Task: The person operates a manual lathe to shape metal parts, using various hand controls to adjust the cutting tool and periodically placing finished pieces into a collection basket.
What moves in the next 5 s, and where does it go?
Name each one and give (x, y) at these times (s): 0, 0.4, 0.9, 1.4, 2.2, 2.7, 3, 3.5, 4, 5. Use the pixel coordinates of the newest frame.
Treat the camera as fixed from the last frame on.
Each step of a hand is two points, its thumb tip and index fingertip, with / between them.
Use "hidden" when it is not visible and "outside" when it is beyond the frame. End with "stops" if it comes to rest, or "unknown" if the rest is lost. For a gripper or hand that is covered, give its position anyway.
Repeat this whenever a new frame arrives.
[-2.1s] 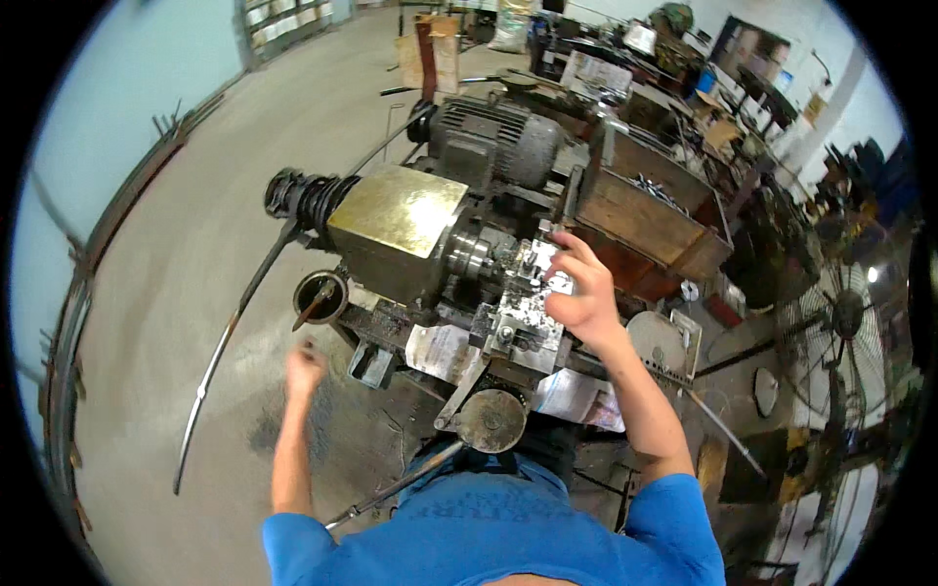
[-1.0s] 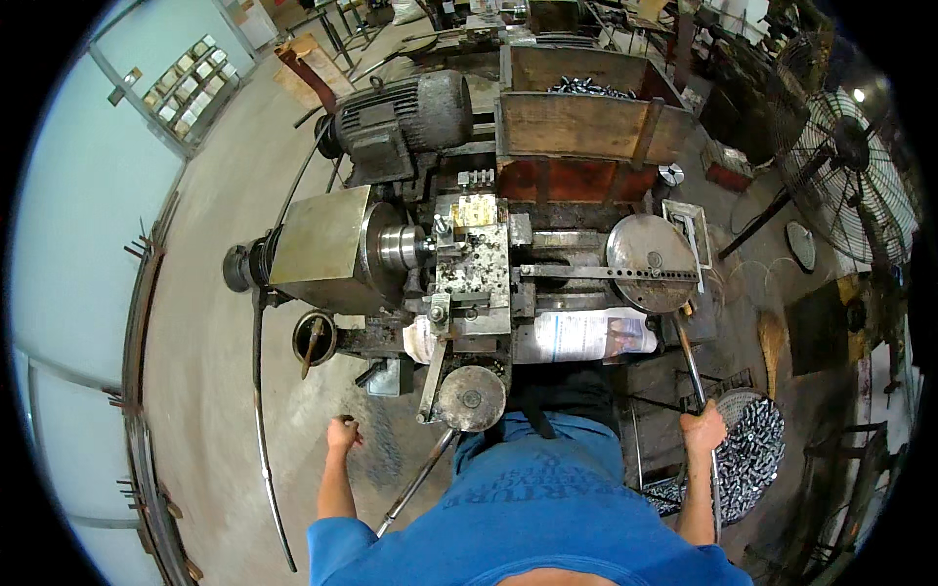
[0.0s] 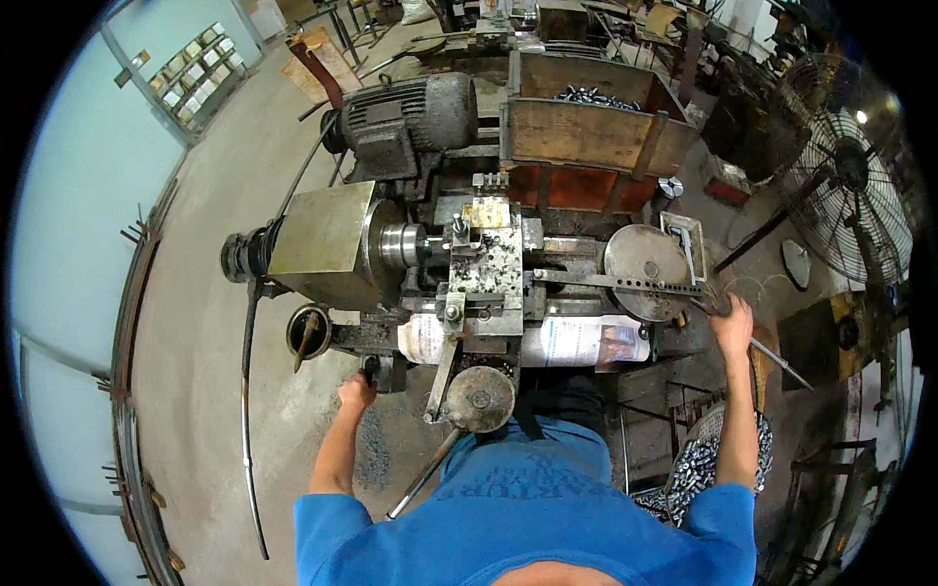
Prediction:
long curved steel clamp lever: (245, 403) (245, 403) (272, 399) (268, 371) (253, 359) (258, 362) (280, 342) (274, 373) (269, 413) (279, 394)
small cylindrical metal part: hidden hidden hidden hidden hidden hidden hidden (470, 330) (475, 359) (425, 240)
left hand: (376, 384)/(363, 378) (293, 376)/(291, 363) (292, 419)/(277, 429) (287, 401)/(287, 403) (285, 383)/(284, 383) (289, 380)/(288, 379) (294, 360)/(289, 349) (447, 329)/(470, 326) (472, 364)/(465, 364) (281, 441)/(272, 441)
right hand: (719, 319)/(731, 294) (488, 269)/(473, 239) (431, 271)/(430, 263) (546, 181)/(530, 140) (703, 440)/(709, 442) (707, 428)/(712, 428) (701, 408)/(704, 405) (502, 392)/(504, 377) (499, 406)/(487, 378) (424, 260)/(433, 249)

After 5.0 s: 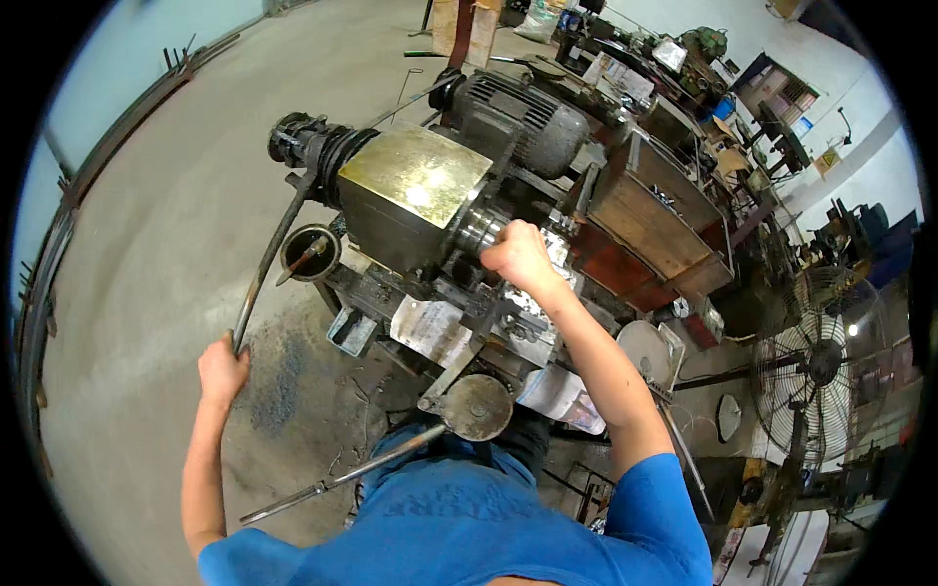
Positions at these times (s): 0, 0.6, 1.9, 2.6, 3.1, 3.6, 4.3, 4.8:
long curved steel clamp lever: (252, 293) (197, 290) (197, 290) (197, 290) (197, 290) (225, 277) (258, 264) (255, 210)
long steel feed lever: (684, 451) (684, 451) (614, 494) (682, 456) (695, 460) stops
small cylindrical metal part: (498, 239) (500, 247) (500, 247) (500, 247) (500, 247) (487, 237) (689, 178) hidden
left hand: (228, 343)/(218, 338) (322, 334)/(313, 320) (311, 344)/(307, 336) (344, 332)/(329, 327) (316, 326)/(313, 314) (236, 298)/(218, 306) (269, 296)/(268, 293) (281, 281)/(278, 279)
right hand: (493, 255)/(501, 251) (582, 321)/(582, 299) (605, 507)/(616, 507) (675, 452)/(687, 446) (598, 342)/(606, 308) (485, 268)/(487, 259) (654, 236)/(667, 206) (619, 502)/(629, 501)

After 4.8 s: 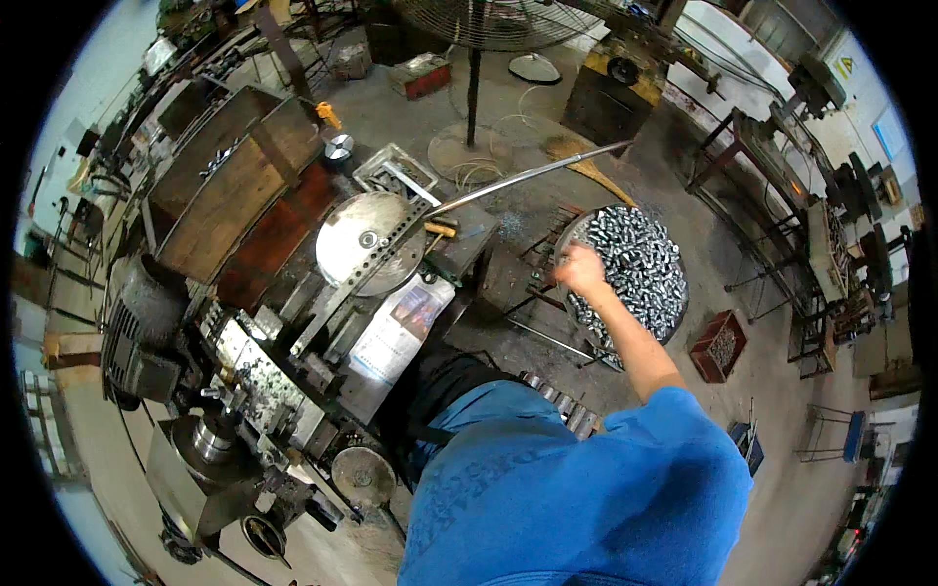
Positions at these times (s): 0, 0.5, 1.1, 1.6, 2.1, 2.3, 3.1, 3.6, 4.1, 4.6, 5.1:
long curved steel clamp lever: (239, 568) (227, 559) (230, 564) (232, 568) (234, 570) (245, 575) (234, 568) (249, 581) (254, 584) (254, 583) (263, 579)
left hand: (285, 565)/(286, 563) (278, 549)/(279, 548) (280, 552)/(280, 552) (284, 557)/(284, 558) (289, 566)/(290, 566) (289, 571)/(290, 572) (285, 577)/(286, 577) outside stops
right hand: (559, 271)/(563, 256) (654, 256)/(664, 247) (631, 265)/(644, 247) (607, 270)/(614, 249) (595, 279)/(598, 256) (596, 273)/(598, 256) (545, 235)/(548, 234) (567, 212)/(568, 215) (568, 205)/(567, 208) (558, 251)/(562, 247) (550, 250)/(542, 244)

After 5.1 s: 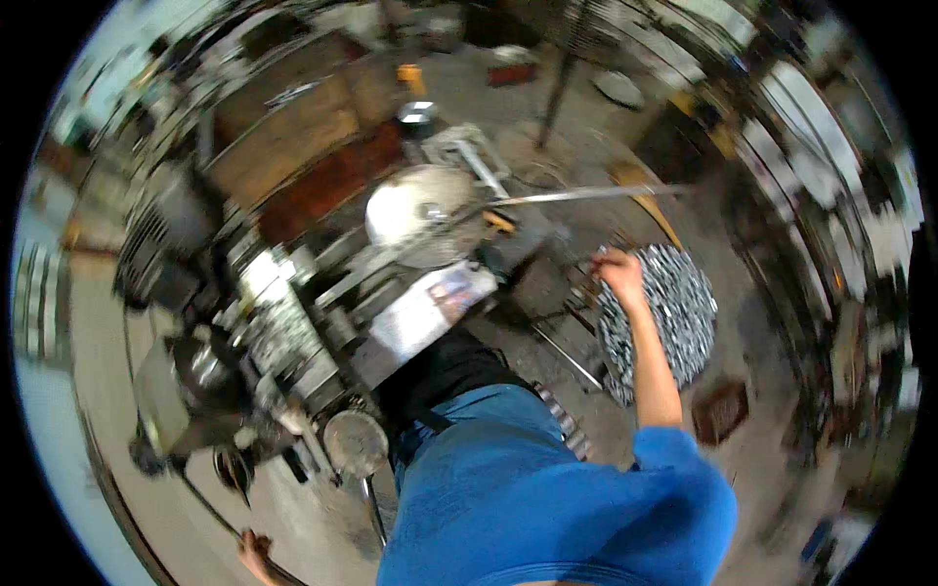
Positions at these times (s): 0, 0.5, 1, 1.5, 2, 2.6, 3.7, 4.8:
long curved steel clamp lever: (217, 516) (234, 530) (235, 526) (242, 531) (230, 528) (242, 565) stops
long steel feed lever: (589, 193) (589, 193) (589, 193) (589, 193) (589, 193) (589, 193) (595, 298) (594, 185)
small cylindrical metal part: (596, 261) (375, 239) (236, 329) (240, 320) (236, 326) (241, 337) stops
left hand: (244, 532)/(249, 537) (249, 531)/(254, 532) (251, 529)/(256, 530) (282, 551)/(265, 552) (268, 575)/(262, 574) (301, 481)/(290, 481) (349, 517)/(341, 512) (304, 455)/(303, 466)
right hand: (597, 271)/(591, 264) (408, 272)/(364, 266) (256, 357)/(232, 349) (247, 348)/(243, 336) (223, 356)/(226, 342) (311, 297)/(297, 281) (596, 312)/(606, 302) (554, 221)/(558, 179)

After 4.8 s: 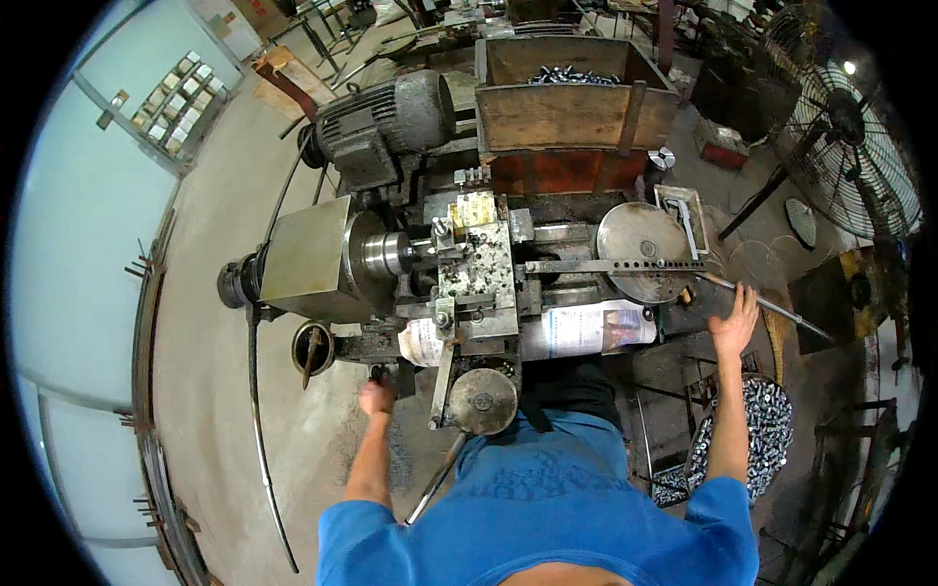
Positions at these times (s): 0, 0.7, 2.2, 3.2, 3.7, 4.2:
long curved steel clamp lever: (256, 422) (256, 422) (263, 389) (262, 377) (277, 392) (290, 408)
small cylindrical metal part: hidden hidden hidden hidden (759, 332) (413, 244)
left hand: (386, 376)/(376, 384) (301, 385)/(297, 375) (284, 412)/(286, 408) (280, 398)/(286, 397) (294, 405)/(297, 406) (307, 432)/(297, 433)
right hand: (722, 315)/(742, 282) (454, 273)/(445, 253) (709, 260)/(709, 232) (703, 401)/(710, 397) (767, 353)/(757, 335) (435, 281)/(430, 264)

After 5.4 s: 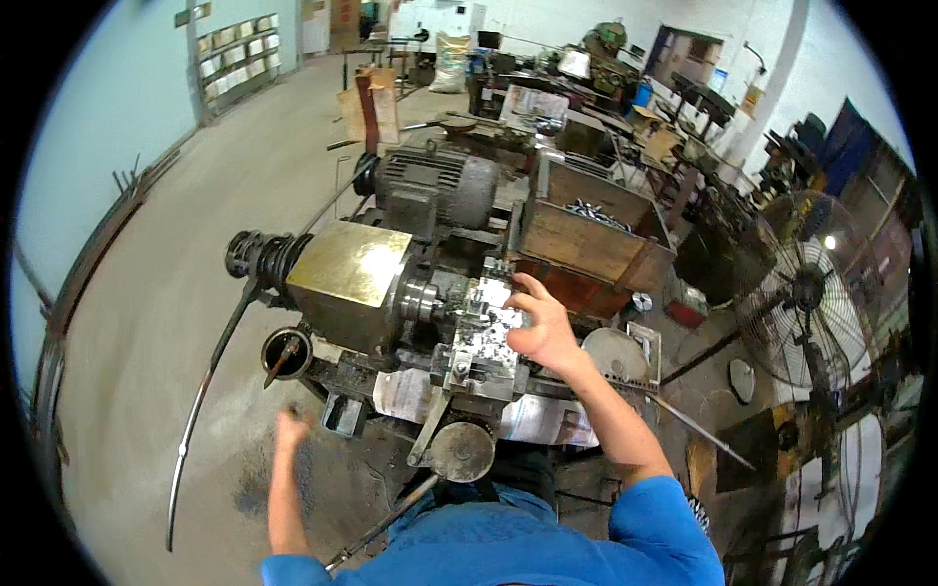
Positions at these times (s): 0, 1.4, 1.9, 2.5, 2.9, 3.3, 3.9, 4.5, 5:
long curved steel clamp lever: (196, 407) (196, 407) (196, 407) (196, 407) (209, 398) (240, 404) (214, 373) (221, 354) (225, 355)
long steel feed lever: (703, 429) (638, 484) (703, 433) stops
left hand: (305, 418)/(294, 409) (313, 451)/(308, 443) (334, 413)/(323, 410) (324, 424)/(315, 415) (218, 403)/(204, 404) (257, 428)/(245, 426) (240, 401)/(239, 405) (241, 390)/(239, 396) (244, 391)/(240, 394)
right hand: (518, 335)/(512, 309) (627, 502)/(643, 497) (678, 427)/(693, 413) (585, 372)/(587, 343) (443, 332)/(443, 323) (462, 318)/(463, 306) (667, 402)/(674, 382) (639, 505)/(648, 504) (643, 512)/(651, 509)

